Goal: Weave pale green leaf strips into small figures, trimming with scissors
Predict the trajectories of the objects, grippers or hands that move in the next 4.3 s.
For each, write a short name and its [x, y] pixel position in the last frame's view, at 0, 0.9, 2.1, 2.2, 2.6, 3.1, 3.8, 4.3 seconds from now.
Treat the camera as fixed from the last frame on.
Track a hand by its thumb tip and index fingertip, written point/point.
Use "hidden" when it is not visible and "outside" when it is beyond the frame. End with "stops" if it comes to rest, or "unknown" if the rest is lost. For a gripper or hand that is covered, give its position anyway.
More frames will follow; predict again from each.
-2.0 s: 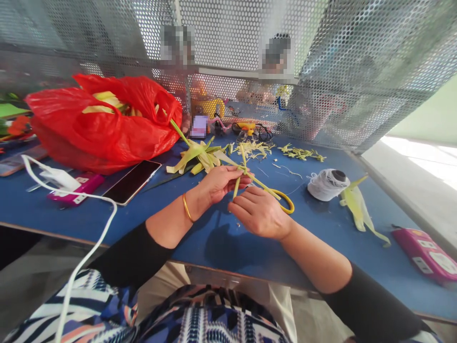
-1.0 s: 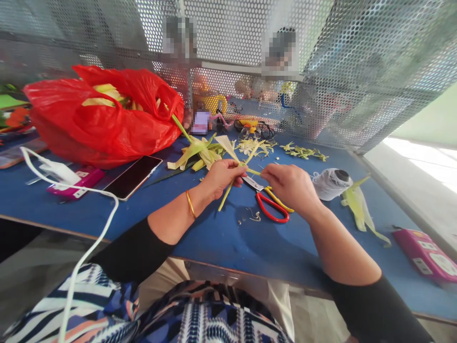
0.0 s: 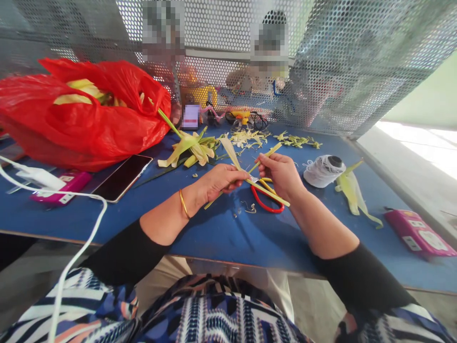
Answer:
pale green woven leaf-strip figure: [247, 176] [251, 179] [235, 160] [236, 160] [236, 158] [236, 163] [246, 177] [251, 182]
left hand: [252, 176]/[249, 182] [253, 174]/[256, 183] [243, 159]/[237, 165] [242, 160]/[237, 165] [239, 152]/[242, 161] [239, 159]/[241, 165] [250, 177]/[249, 184] [259, 189]/[256, 198]
right hand: [256, 149]/[260, 164] [262, 152]/[258, 159] [249, 166]/[251, 176] [251, 166]/[256, 179] [256, 164]/[265, 179] [250, 173]/[259, 187] [258, 153]/[260, 168] [245, 169]/[251, 178]

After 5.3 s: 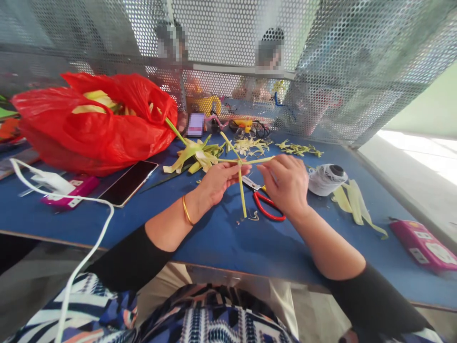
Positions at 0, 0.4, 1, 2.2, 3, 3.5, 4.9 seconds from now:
pale green woven leaf-strip figure: [240, 163] [242, 167] [246, 151] [266, 176] [248, 175] [245, 173] [246, 172]
left hand: [247, 166]/[248, 165] [247, 172]/[249, 171] [231, 153]/[240, 150] [236, 153]/[228, 141] [248, 175]/[250, 181] [248, 174]/[251, 168] [251, 175]/[247, 170]
right hand: [256, 168]/[255, 174] [242, 185]/[248, 196] [263, 168]/[254, 170] [265, 159]/[266, 168] [260, 169]/[259, 173] [251, 176]/[247, 180] [251, 170]/[255, 176]

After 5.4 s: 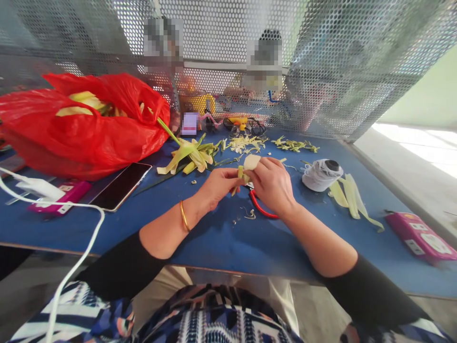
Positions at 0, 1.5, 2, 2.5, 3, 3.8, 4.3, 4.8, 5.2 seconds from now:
pale green woven leaf-strip figure: [244, 171] [243, 172] [247, 179] [254, 193] [257, 189] [246, 181] [239, 174] [237, 169] [234, 167]
left hand: [251, 182]/[247, 184] [248, 174]/[245, 174] [243, 184]/[249, 186] [249, 199]/[252, 205] [260, 194]/[253, 201] [253, 185]/[247, 192] [245, 175]/[241, 179] [252, 174]/[240, 177] [246, 165]/[238, 171]
right hand: [247, 170]/[247, 177] [248, 173]/[253, 179] [246, 177]/[244, 176] [252, 166]/[259, 173] [260, 152]/[268, 164] [252, 163]/[256, 169] [247, 172]/[244, 173] [233, 186]/[235, 192] [230, 202]/[226, 203]

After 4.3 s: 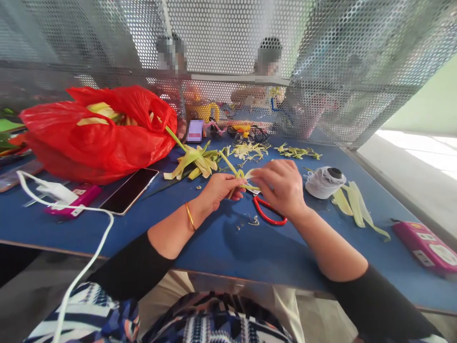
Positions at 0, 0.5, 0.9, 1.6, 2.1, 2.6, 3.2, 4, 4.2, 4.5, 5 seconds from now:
pale green woven leaf-strip figure: [242, 180] [241, 175] [238, 174] [238, 175] [247, 190] [251, 196] [247, 186] [242, 173] [239, 170] [242, 174] [242, 179]
left hand: [248, 181]/[245, 186] [255, 181]/[244, 183] [249, 172]/[242, 178] [241, 173]/[239, 176] [252, 185]/[249, 192] [258, 191]/[256, 202] [253, 183]/[254, 191] [248, 177]/[248, 176] [244, 175]/[244, 174] [248, 179]/[245, 178] [249, 178]/[242, 182]
right hand: [250, 179]/[247, 180] [236, 192]/[239, 198] [234, 208]/[230, 209] [251, 170]/[249, 191] [247, 176]/[253, 182] [255, 171]/[256, 177] [269, 162]/[266, 168] [238, 192]/[242, 202] [245, 182]/[249, 194] [249, 178]/[249, 185] [249, 185]/[253, 197]

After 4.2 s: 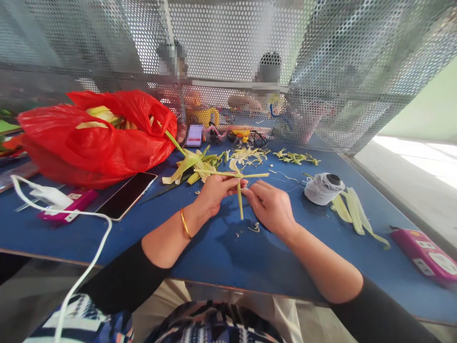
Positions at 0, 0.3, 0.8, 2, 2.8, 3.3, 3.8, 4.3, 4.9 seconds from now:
pale green woven leaf-strip figure: [239, 176] [242, 180] [242, 185] [255, 206] [244, 180] [242, 181] [238, 180] [239, 180] [248, 195]
left hand: [244, 181]/[244, 180] [248, 185]/[244, 185] [249, 184]/[241, 188] [268, 212]/[258, 222] [252, 184]/[251, 181] [254, 180]/[248, 181] [247, 175]/[244, 181] [245, 181]/[242, 184] [254, 197]/[250, 202]
right hand: [245, 188]/[249, 200] [249, 185]/[248, 191] [249, 191]/[253, 204] [247, 187]/[249, 195] [239, 193]/[242, 203] [238, 199]/[245, 209] [252, 178]/[252, 185] [262, 169]/[258, 178] [252, 177]/[252, 186]

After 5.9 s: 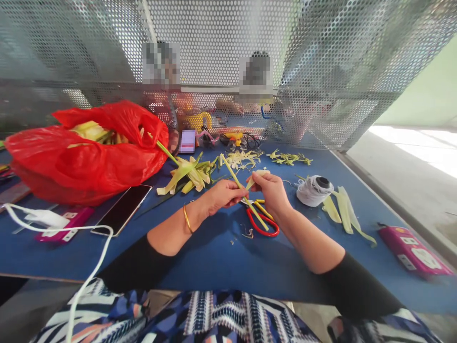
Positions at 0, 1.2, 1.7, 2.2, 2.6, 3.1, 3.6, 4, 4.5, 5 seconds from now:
pale green woven leaf-strip figure: [244, 191] [238, 178] [236, 179] [235, 184] [246, 201] [249, 202] [234, 181] [235, 183] [238, 186] [235, 183]
left hand: [254, 192]/[248, 199] [243, 182]/[245, 178] [240, 184]/[243, 179] [241, 185]/[239, 186] [253, 205]/[250, 210] [250, 204]/[246, 215] [233, 179]/[237, 186] [237, 181]/[240, 187] [234, 185]/[244, 185] [242, 184]/[242, 187]
right hand: [250, 170]/[250, 181] [234, 193]/[239, 205] [244, 186]/[243, 190] [238, 196]/[240, 207] [245, 187]/[247, 191] [252, 180]/[253, 187] [242, 193]/[242, 201] [243, 192]/[244, 201] [241, 194]/[242, 201] [238, 197]/[233, 195]

